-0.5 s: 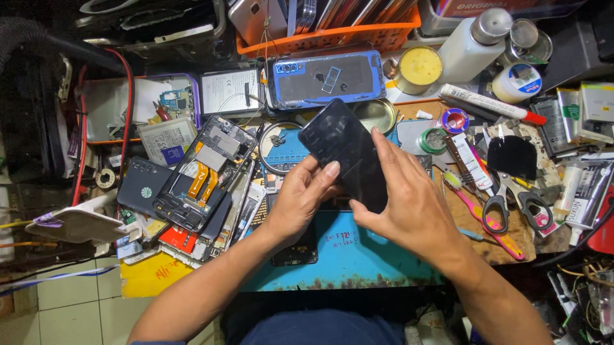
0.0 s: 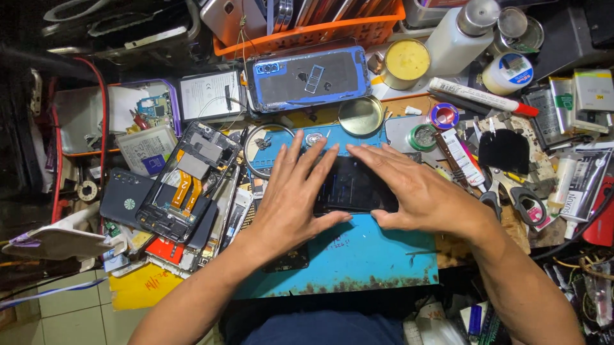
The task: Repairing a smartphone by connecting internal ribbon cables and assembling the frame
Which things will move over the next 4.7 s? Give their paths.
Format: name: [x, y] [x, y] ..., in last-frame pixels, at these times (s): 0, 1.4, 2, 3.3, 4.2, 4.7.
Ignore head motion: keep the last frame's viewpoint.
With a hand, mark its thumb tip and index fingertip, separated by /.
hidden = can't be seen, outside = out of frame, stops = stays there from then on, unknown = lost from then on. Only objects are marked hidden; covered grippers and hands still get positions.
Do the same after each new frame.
blue-edged smartphone with black screen: [350, 185] [373, 192] [375, 196] [383, 206] [374, 186] [323, 164]
left hand: [349, 218]/[337, 148] [360, 222]/[343, 166] [361, 223]/[347, 169] [333, 233]/[371, 212] [358, 227]/[310, 134] [231, 138]/[315, 95]
right hand: [373, 215]/[350, 149] [422, 184]/[415, 170] [433, 185]/[424, 172] [421, 195]/[436, 172] [446, 193]/[434, 162] [376, 222]/[373, 190]

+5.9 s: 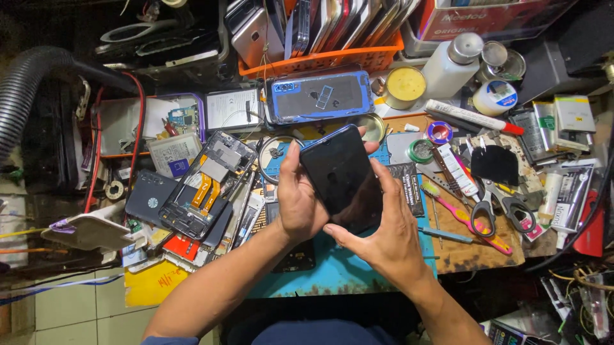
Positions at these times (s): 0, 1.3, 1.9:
blue-edged smartphone with black screen: [342, 179] [364, 171] [345, 200]
left hand: [294, 143]/[361, 132] [348, 167]/[334, 127] [333, 209]/[326, 145]
right hand: [329, 229]/[376, 161] [375, 194]/[377, 172] [358, 247]/[358, 189]

